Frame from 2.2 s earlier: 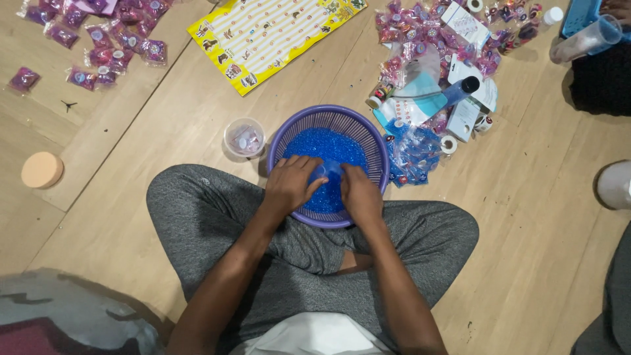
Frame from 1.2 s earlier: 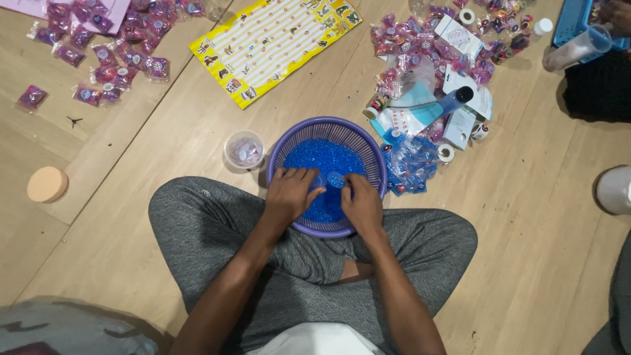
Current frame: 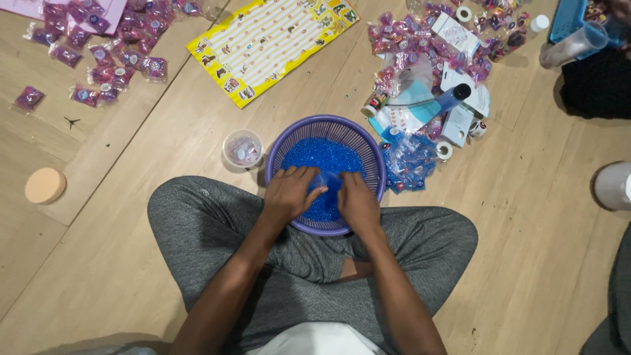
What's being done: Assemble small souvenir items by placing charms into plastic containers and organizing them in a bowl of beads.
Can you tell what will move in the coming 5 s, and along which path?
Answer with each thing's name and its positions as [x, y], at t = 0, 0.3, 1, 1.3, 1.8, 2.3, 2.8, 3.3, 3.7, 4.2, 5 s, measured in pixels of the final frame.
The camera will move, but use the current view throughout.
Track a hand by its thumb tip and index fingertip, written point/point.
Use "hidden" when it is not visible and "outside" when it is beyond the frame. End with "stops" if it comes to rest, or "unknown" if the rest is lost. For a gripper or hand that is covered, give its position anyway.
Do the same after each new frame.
clear plastic spoon: [333, 179] [330, 188] [332, 182] [331, 180] [334, 174] [345, 164] [334, 185] [338, 179] [337, 174] [330, 196] [339, 176]
right hand: [341, 191]/[339, 177] [337, 197]/[331, 191] [342, 186]/[338, 181] [342, 185]/[337, 177] [341, 183]/[339, 173] [352, 178]/[347, 162] [336, 189]/[333, 185] [349, 182]/[343, 176] [347, 185]/[342, 170] [335, 203]/[331, 202] [350, 180]/[344, 174]

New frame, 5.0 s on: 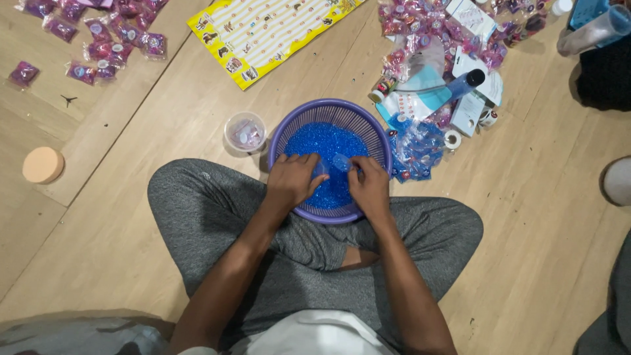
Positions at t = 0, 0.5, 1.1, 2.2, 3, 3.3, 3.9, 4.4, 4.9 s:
clear plastic spoon: [343, 163] [333, 166] [334, 167] [333, 166] [330, 174] [329, 183] [335, 183] [335, 169] [330, 172]
right hand: [354, 167]/[349, 161] [342, 172]/[338, 163] [345, 178]/[338, 169] [340, 170]/[335, 162] [339, 185]/[331, 178] [336, 192]/[332, 189] [344, 179]/[341, 179] [347, 171]/[340, 165] [341, 174]/[335, 167]

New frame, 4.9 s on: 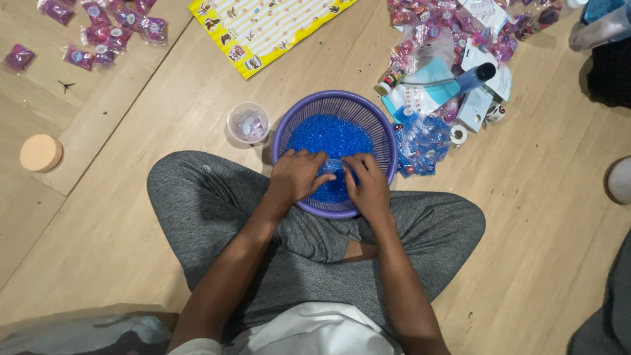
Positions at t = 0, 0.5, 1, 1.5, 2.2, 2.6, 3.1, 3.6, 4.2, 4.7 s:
clear plastic spoon: [336, 165] [347, 155] [338, 162] [335, 176] [348, 158] [339, 157] [340, 162] [335, 175] [347, 154] [338, 157]
left hand: [331, 177]/[325, 162] [331, 174]/[325, 162] [332, 172]/[326, 159] [332, 168]/[326, 159] [336, 172]/[327, 156] [334, 171]/[325, 154] [331, 164]/[327, 155] [333, 167]/[328, 157] stops
right hand: [347, 167]/[341, 160] [356, 162]/[355, 154] [345, 169]/[343, 163] [340, 183]/[337, 183] [358, 161]/[354, 154] [348, 161]/[342, 153] [344, 173]/[341, 170] [340, 182]/[335, 182] [357, 158]/[353, 150] [345, 164]/[341, 153]

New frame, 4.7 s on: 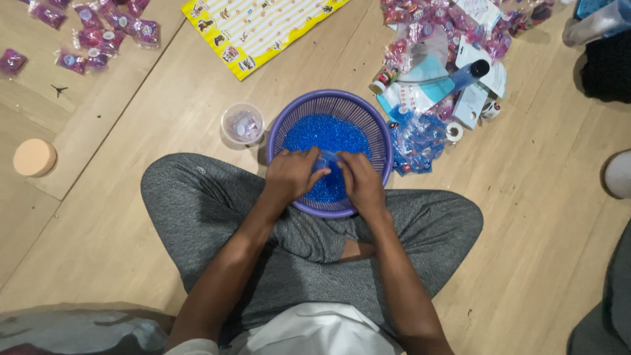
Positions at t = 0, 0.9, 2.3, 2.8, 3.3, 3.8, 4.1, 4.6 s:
clear plastic spoon: [332, 157] [334, 170] [331, 158] [330, 163] [331, 175] [334, 163] [338, 155] [332, 157]
right hand: [340, 164]/[336, 153] [341, 179]/[337, 176] [341, 164]/[335, 155] [340, 170]/[334, 161] [336, 182]/[331, 179] [345, 167]/[341, 161] [351, 160]/[346, 153] [343, 164]/[338, 154]

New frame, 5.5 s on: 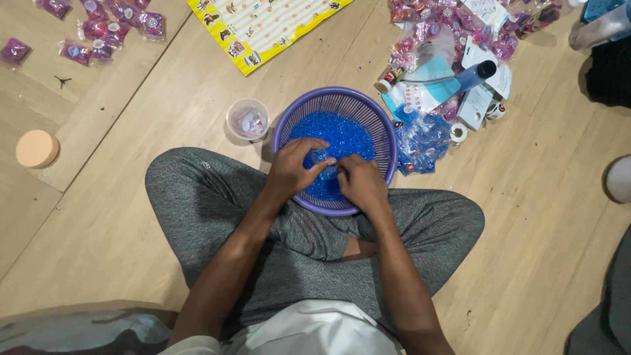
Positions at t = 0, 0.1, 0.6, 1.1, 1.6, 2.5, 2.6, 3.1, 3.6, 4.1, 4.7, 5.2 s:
clear plastic spoon: [332, 171] [334, 169] [348, 155] [337, 154] [338, 156] [340, 175] [338, 174] hidden hidden hidden hidden hidden
small clear zip bag with round charm: [317, 158] [319, 157] [322, 158] [319, 162] [321, 161] [322, 157] [322, 158] [331, 170] stops
left hand: [334, 162]/[326, 150] [334, 163]/[326, 149] [336, 167]/[329, 151] [335, 174]/[330, 154] [336, 168]/[336, 151] [333, 158]/[332, 151] [335, 160]/[333, 151] [333, 159]/[336, 153] [331, 152]/[336, 157] [328, 156]/[331, 157] [335, 162]/[335, 154] [331, 155]/[336, 151]
right hand: [340, 175]/[337, 170] [344, 171]/[339, 166] [363, 159]/[357, 154] [351, 158]/[342, 151] [351, 158]/[343, 153] [343, 180]/[343, 178] [343, 174]/[341, 169] [343, 158]/[341, 159] [340, 157]/[340, 157] [343, 159]/[343, 158] [340, 160]/[342, 157] [342, 160]/[345, 153]

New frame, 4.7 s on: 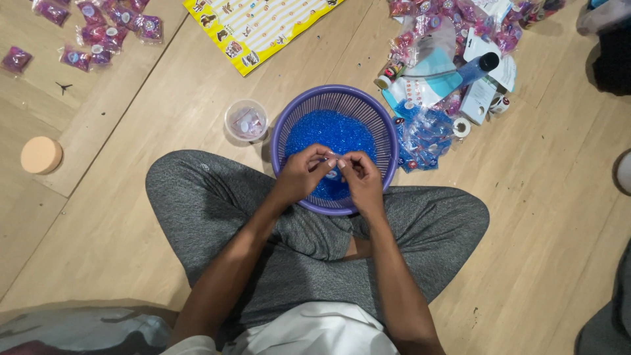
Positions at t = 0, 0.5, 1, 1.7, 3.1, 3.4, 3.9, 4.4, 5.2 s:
small clear zip bag with round charm: [332, 170] [332, 169] [335, 163] [334, 169] [410, 111] [409, 117] stops
small clear zip bag with round charm: hidden hidden hidden hidden hidden hidden hidden [242, 119] [259, 116]
left hand: [335, 163]/[336, 155] [331, 157]/[336, 152] [336, 171]/[336, 151] [339, 174]/[337, 155] [323, 156]/[328, 146] [314, 151]/[322, 140] [249, 124]/[240, 114] [247, 119]/[243, 116] [250, 116]/[261, 105]
right hand: [340, 161]/[342, 158] [343, 161]/[346, 154] [342, 156]/[343, 155] [338, 162]/[339, 159] [407, 114]/[417, 104] [409, 117]/[415, 103] [349, 178]/[351, 170] [349, 178]/[347, 169] [349, 173]/[344, 164]

